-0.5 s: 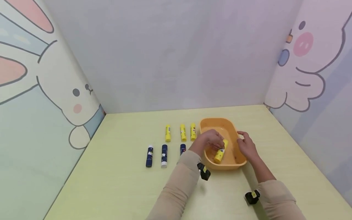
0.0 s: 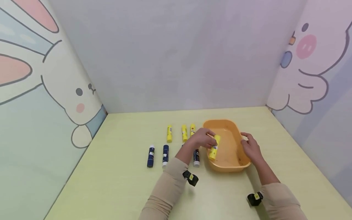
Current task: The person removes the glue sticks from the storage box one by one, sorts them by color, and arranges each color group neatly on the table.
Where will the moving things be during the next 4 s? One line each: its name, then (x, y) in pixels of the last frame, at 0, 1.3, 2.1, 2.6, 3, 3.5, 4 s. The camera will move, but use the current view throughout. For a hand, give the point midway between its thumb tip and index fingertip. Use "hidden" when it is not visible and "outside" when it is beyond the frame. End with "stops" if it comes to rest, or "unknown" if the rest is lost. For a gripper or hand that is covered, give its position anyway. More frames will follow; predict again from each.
yellow glue stick: (215, 148) (181, 147) (161, 140) (154, 136) (151, 135) stops
left hand: (218, 142) (183, 140) (161, 134) (152, 131) stops

